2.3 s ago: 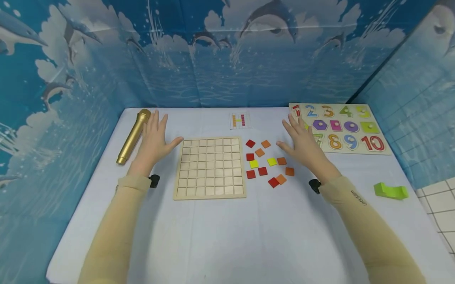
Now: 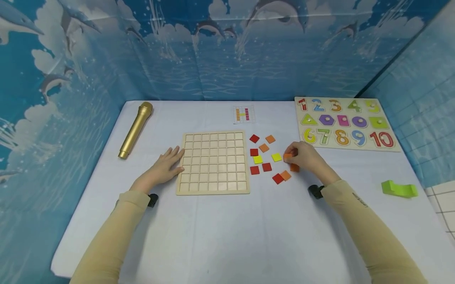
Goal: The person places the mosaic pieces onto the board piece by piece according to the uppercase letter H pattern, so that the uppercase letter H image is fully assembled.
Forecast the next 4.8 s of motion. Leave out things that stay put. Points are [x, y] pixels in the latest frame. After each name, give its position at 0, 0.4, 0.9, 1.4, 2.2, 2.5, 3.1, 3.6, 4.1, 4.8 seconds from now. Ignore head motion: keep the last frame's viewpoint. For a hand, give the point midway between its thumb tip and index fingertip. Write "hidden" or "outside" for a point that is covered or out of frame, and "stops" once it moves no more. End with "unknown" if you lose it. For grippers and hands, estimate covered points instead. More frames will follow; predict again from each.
orange square mosaic tile: [288, 157] [274, 146] [215, 142] [197, 144] stops
right hand: [292, 158] [279, 145] [222, 141] [204, 142] [216, 140] [256, 143] [301, 154] [299, 165] [300, 169] [299, 165]

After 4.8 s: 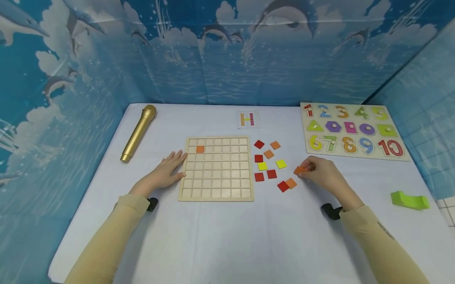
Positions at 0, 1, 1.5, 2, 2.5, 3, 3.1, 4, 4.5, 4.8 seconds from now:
orange square mosaic tile: [299, 170] [212, 149] [200, 154] stops
right hand: [305, 172] [221, 151] [208, 154] [208, 155] [211, 156] [263, 163] [273, 163] [297, 180] [299, 185] [301, 186]

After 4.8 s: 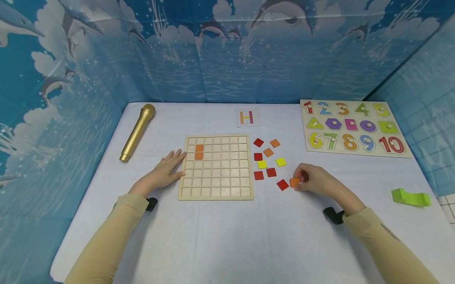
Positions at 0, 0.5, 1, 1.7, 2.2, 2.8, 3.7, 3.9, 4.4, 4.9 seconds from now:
orange square mosaic tile: [294, 182] [294, 182] [263, 170] [212, 163] [199, 161] stops
right hand: [301, 184] [303, 183] [272, 171] [220, 163] [208, 160] [206, 162] [225, 154] [238, 148] [275, 136] [279, 139]

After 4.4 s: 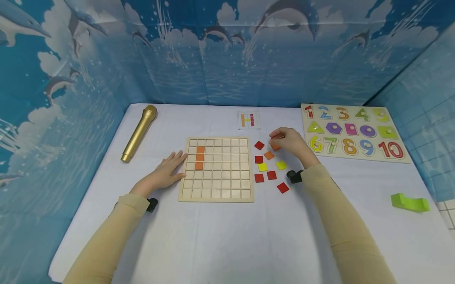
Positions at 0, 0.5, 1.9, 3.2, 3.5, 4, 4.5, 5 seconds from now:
orange square mosaic tile: [275, 146] [275, 146] [277, 149] [227, 163] [210, 169] [199, 173] stops
right hand: [276, 139] [280, 142] [285, 149] [234, 162] [217, 168] [206, 172] stops

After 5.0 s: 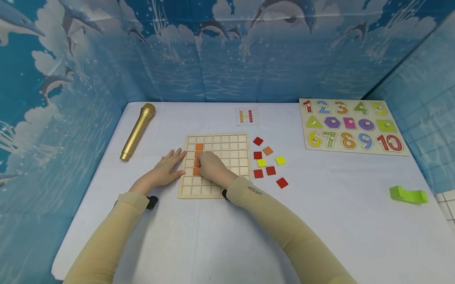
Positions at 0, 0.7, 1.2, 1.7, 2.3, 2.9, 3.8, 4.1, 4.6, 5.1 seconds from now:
orange square mosaic tile: [267, 151] [267, 151] [267, 151] [267, 151] [268, 151] [270, 153] [260, 152] [235, 160] [201, 177] [196, 179]
right hand: [206, 171] [206, 172] [239, 154] [274, 145] [273, 148] [275, 152] [268, 151] [243, 159] [209, 175] [204, 178]

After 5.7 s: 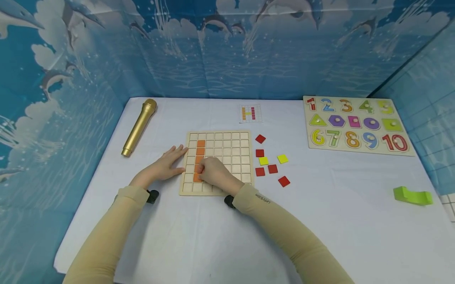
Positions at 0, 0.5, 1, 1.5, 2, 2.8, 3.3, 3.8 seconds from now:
yellow square mosaic tile: [282, 159] [282, 159] [282, 159] [282, 159] [282, 159] [284, 159] [285, 161] [270, 155]
right hand: [206, 177] [207, 177] [231, 169] [282, 151] [290, 149] [289, 158] [292, 161] [277, 155]

